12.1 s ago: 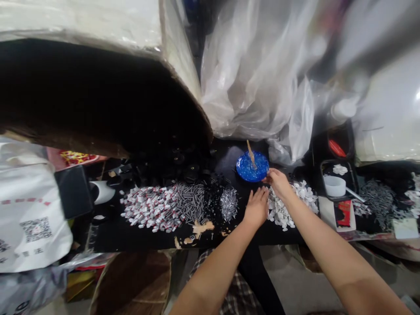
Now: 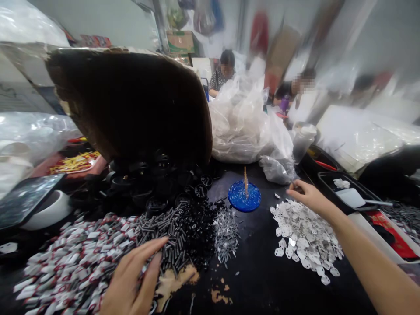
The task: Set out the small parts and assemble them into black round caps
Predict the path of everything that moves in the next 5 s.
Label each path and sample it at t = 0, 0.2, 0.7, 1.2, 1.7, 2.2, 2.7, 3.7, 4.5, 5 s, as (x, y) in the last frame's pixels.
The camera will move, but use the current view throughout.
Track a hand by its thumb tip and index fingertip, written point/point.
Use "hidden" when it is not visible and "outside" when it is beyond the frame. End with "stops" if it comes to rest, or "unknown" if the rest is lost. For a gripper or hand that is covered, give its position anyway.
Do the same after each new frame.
wooden stick: (245, 181) (245, 181) (245, 181) (245, 181) (253, 185) (262, 175) (263, 189) (257, 196) (263, 193) (259, 185)
left hand: (154, 263)/(163, 238) (208, 195)/(213, 192) (226, 179)/(227, 179) (233, 181)/(230, 183) (234, 180)/(237, 179) (259, 236)/(252, 228) (254, 230)/(247, 220) stops
right hand: (288, 191)/(292, 193) (275, 191)/(279, 196) (265, 216)/(262, 218) (263, 193)/(267, 199) (258, 173)/(251, 169) (272, 169)/(273, 171) (274, 182)/(276, 186) (268, 186)/(268, 189) (274, 187)/(275, 191) (269, 180)/(269, 182)

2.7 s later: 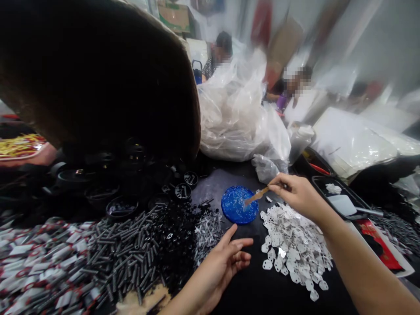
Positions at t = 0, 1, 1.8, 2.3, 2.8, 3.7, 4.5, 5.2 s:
wooden stick: (257, 196) (249, 204) (256, 199) (252, 189) (246, 195) (252, 189) (251, 200) (251, 200)
right hand: (270, 187)/(271, 192) (263, 192)/(262, 195) (269, 193)/(270, 197) (264, 185)/(263, 186) (258, 190)/(258, 193) (260, 183)/(263, 187) (238, 182)/(239, 181) (243, 185)/(243, 186)

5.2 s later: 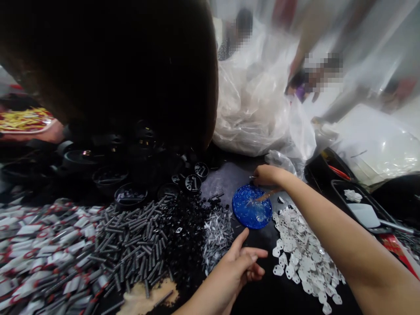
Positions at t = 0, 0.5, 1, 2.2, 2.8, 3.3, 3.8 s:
left hand: (256, 253)/(245, 230) outside/(199, 262) outside (90, 302)/(33, 270) unknown

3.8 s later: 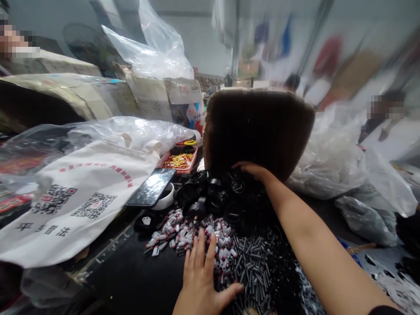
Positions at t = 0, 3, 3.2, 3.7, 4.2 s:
black round cap: hidden hidden outside outside (326, 257)
right hand: (242, 173)/(233, 168) outside outside outside/(410, 284) outside/(391, 288)

